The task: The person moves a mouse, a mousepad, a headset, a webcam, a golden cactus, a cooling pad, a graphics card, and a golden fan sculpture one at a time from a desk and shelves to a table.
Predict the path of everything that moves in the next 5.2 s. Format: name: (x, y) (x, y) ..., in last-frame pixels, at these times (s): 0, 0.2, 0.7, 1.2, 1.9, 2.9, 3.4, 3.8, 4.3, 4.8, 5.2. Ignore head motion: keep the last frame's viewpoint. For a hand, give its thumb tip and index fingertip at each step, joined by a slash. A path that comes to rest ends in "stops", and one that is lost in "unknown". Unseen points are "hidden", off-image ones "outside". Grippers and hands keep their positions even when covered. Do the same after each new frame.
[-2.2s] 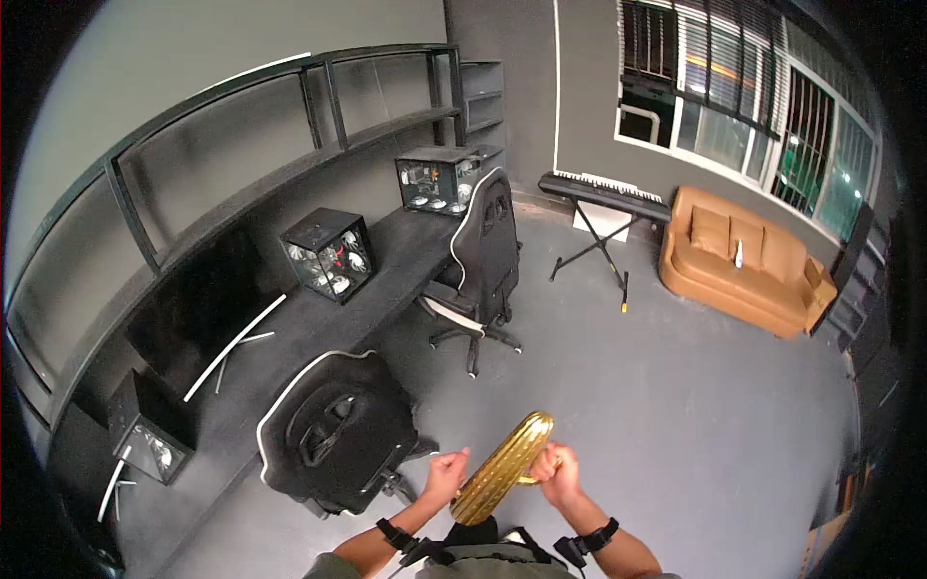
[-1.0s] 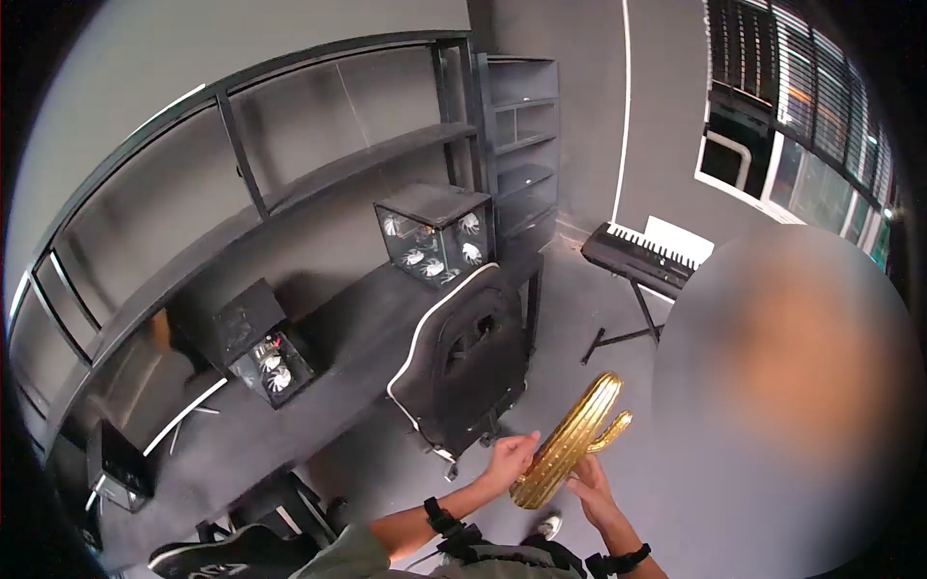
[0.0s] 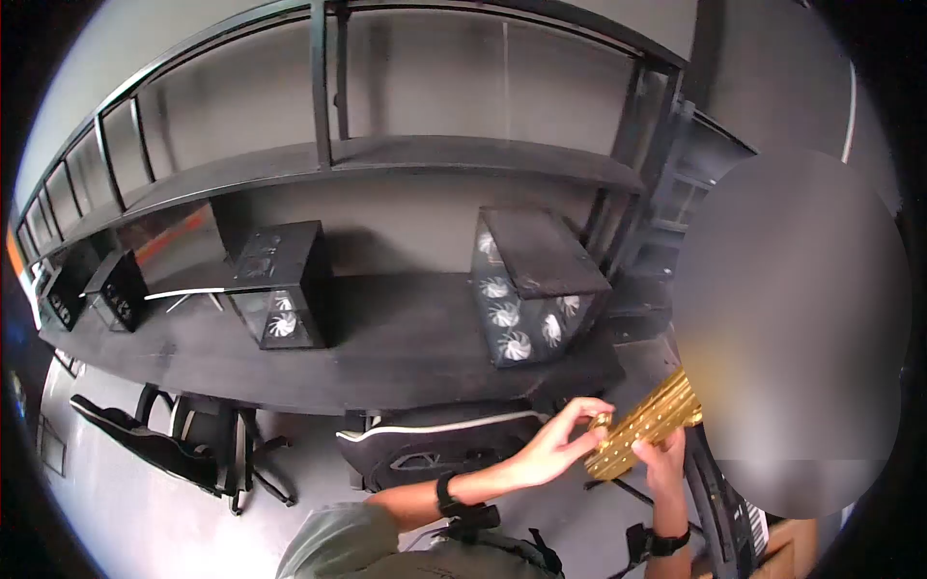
golden cactus sculpture: (653, 421) (628, 318) (549, 137) (490, 104) (483, 108) (483, 108) hidden hidden hidden hidden hidden
left hand: (599, 431)/(603, 418) (503, 406)/(510, 391) (420, 428)/(414, 420) (424, 412)/(426, 406) (420, 414)/(422, 409) outside outside outside unknown
right hand: (634, 444)/(653, 410) (618, 346)/(627, 316) (542, 161)/(542, 148) (484, 116)/(488, 108) (484, 134)/(502, 121) outside outside (181, 561)/(182, 559) (119, 484)/(120, 482) (87, 452)/(88, 452) unknown

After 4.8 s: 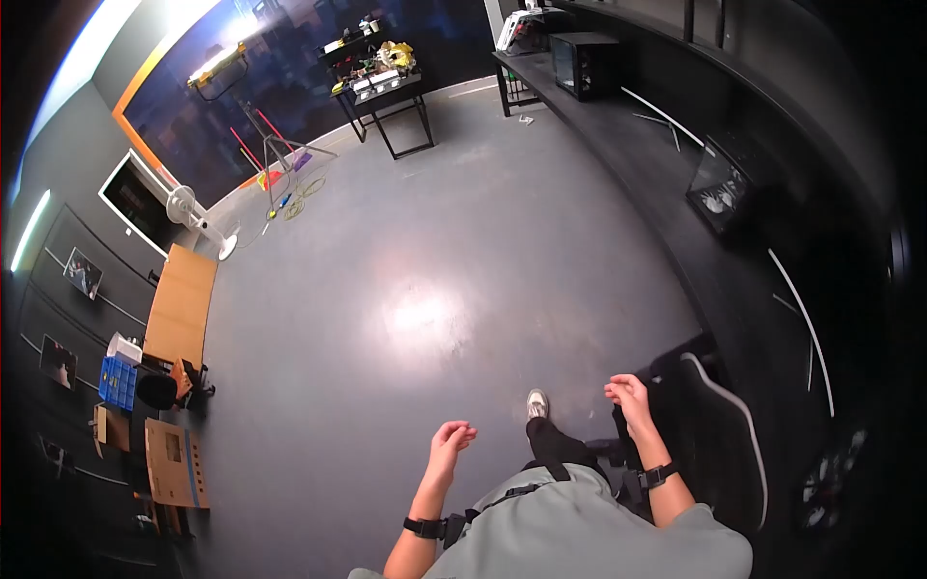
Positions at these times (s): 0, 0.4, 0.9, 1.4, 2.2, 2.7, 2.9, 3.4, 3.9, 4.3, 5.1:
left hand: (464, 427)/(468, 425) (419, 320)/(422, 320) (401, 200)/(405, 203) (400, 134)/(403, 137) (360, 116)/(361, 118) (347, 104)/(348, 105) (336, 107)/(337, 108) (323, 113)/(324, 114) (309, 97)/(310, 98) (304, 104)/(304, 106) (306, 97)/(306, 99)
right hand: (614, 383)/(613, 379) (505, 244)/(503, 241) (498, 166)/(498, 167) (480, 117)/(481, 119) (399, 87)/(400, 89) (387, 83)/(387, 85) (370, 83)/(370, 85) (347, 90)/(347, 92) (336, 90)/(335, 92) (334, 89)/(334, 91) (353, 85)/(354, 87)

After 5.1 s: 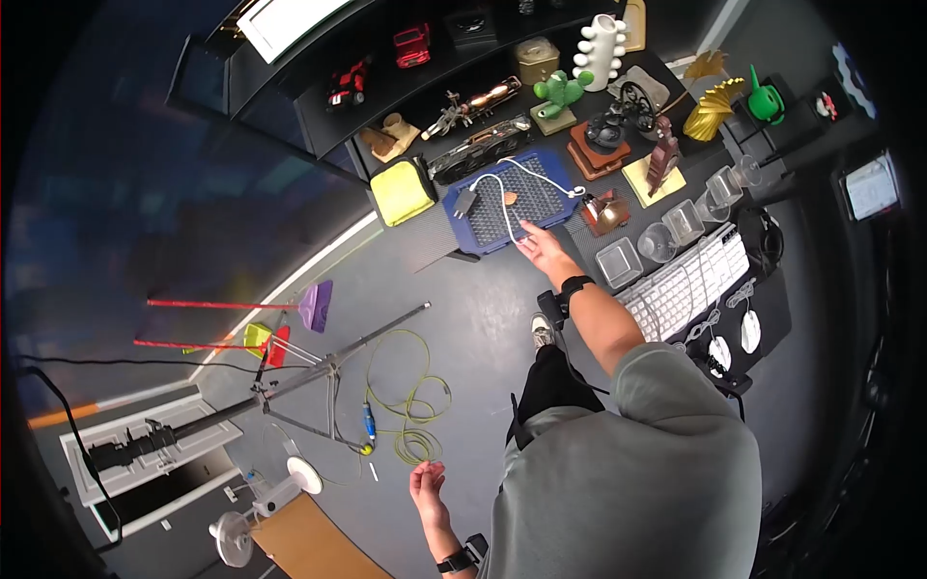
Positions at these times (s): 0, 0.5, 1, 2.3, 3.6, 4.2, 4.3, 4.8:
blue laptop cooling pad: (511, 200) (481, 278) (523, 456) outside hidden hidden hidden hidden
left hand: (426, 470)/(428, 464) (401, 450)/(404, 443) (429, 460)/(455, 441) (745, 562)/(747, 550) unknown
right hand: (521, 223)/(524, 223) (502, 305)/(503, 297) (547, 479)/(545, 466) outside unknown

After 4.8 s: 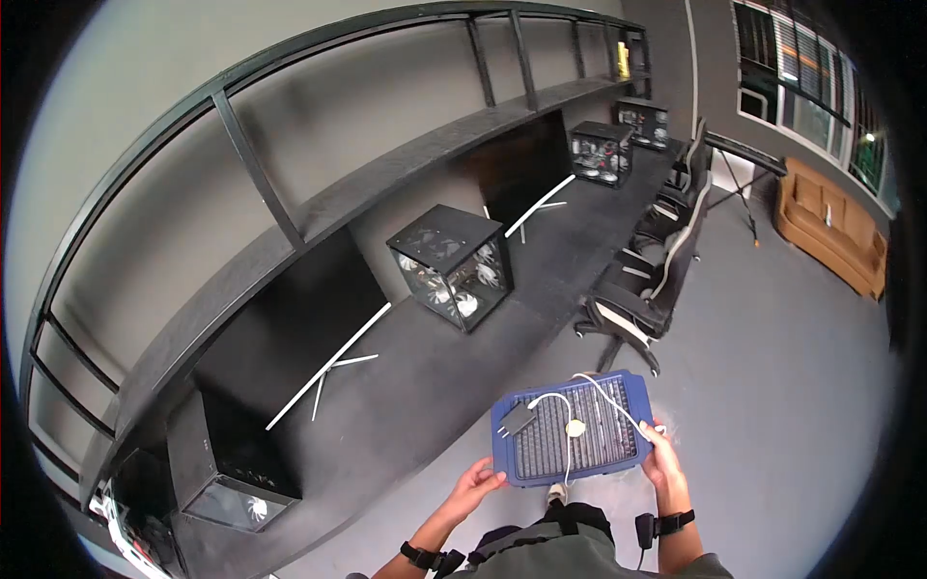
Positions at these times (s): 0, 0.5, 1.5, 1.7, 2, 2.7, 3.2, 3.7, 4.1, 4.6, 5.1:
blue laptop cooling pad: (574, 428) (480, 292) (388, 177) (388, 176) (383, 178) (377, 176) (373, 177) (373, 177) hidden hidden hidden
left hand: (502, 476)/(503, 460) (430, 352)/(426, 341) (345, 212)/(353, 218) (351, 212)/(355, 216) (352, 216)/(361, 222) (351, 208)/(378, 220) (406, 424)/(416, 422) outside outside outside unknown
right hand: (644, 424)/(645, 418) (562, 291)/(554, 277) (438, 154)/(430, 159) (437, 156)/(428, 160) (433, 165)/(428, 176) (426, 167)/(419, 193) (427, 326)/(437, 327) (395, 473)/(404, 461) (368, 563)/(371, 551) outside unknown

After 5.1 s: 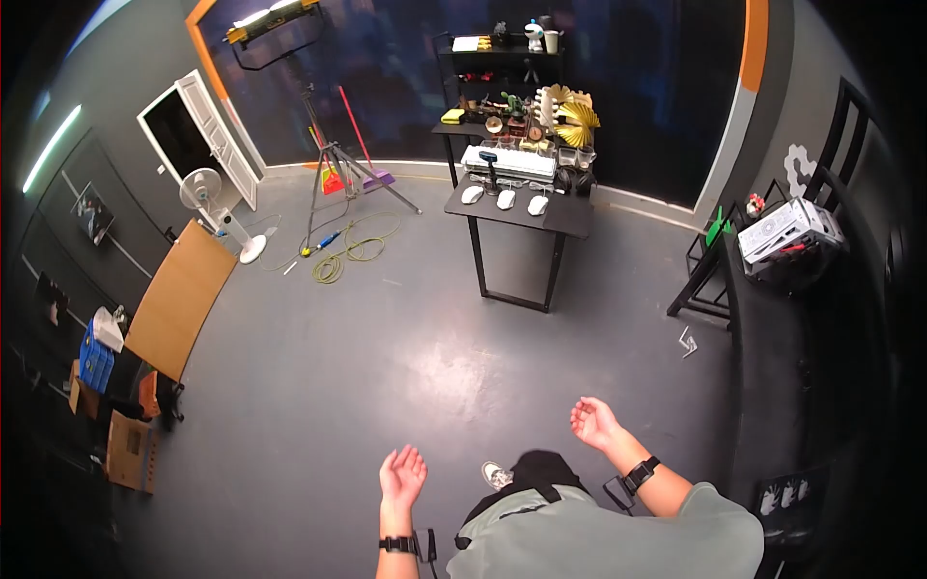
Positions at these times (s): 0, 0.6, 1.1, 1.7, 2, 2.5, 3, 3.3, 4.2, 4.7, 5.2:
black dual-fan graphics card: hidden (484, 116) (484, 116) (484, 116) (484, 116) (484, 116) (488, 116) (492, 120) (427, 146) (349, 205) (314, 273)
left hand: (394, 453)/(408, 449) (336, 305)/(350, 303) (319, 257)/(328, 256) (364, 153)/(365, 159) (386, 135)/(382, 141) (423, 114)/(425, 105) (468, 110)/(473, 104) (473, 113)/(477, 110) (412, 126)/(418, 129) (352, 175)/(354, 185) (310, 247)/(312, 263)
right hand: (582, 400)/(582, 407) (484, 264)/(482, 269) (415, 185)/(413, 192) (434, 152)/(435, 156) (450, 135)/(450, 139) (470, 117)/(468, 120) (455, 123)/(449, 125) (438, 126)/(433, 126) (372, 154)/(371, 155) (302, 196)/(306, 208) (272, 274)/(282, 282)

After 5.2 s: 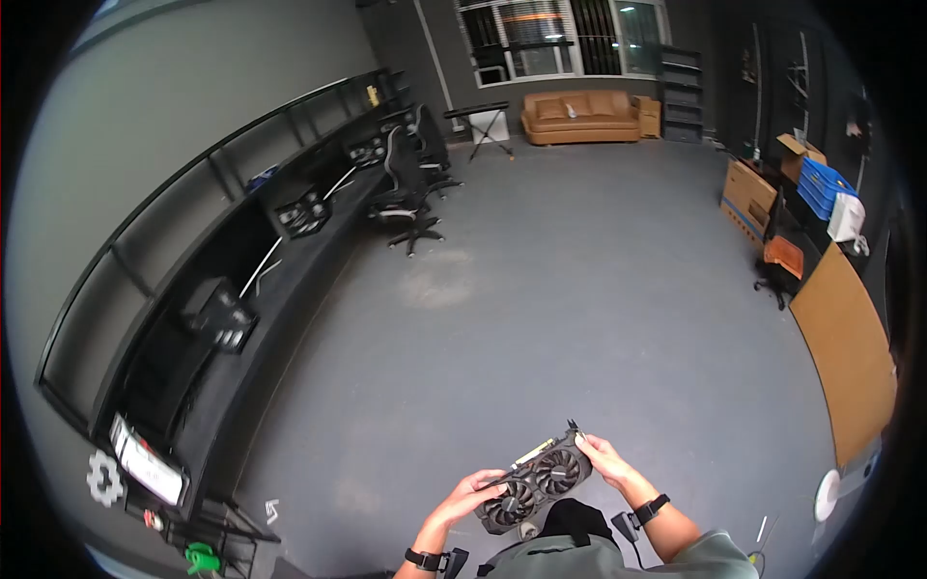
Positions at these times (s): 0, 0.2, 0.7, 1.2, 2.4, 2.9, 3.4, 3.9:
black dual-fan graphics card: (533, 483) (547, 422) (492, 322) (454, 279) (382, 218) (363, 208) (344, 181) (303, 148)
left hand: (503, 488)/(506, 475) (497, 413)/(499, 410) (467, 324)/(456, 324) (432, 279)/(428, 286) (368, 216)/(363, 225) (347, 204)/(344, 210) (319, 197)/(317, 198) (312, 205)/(310, 211)
right hand: (578, 440)/(569, 445) (592, 391)/(582, 399) (524, 286)/(529, 302) (470, 244)/(474, 257) (386, 193)/(389, 202) (371, 190)/(371, 198) (352, 163)/(350, 167) (314, 135)/(312, 138)

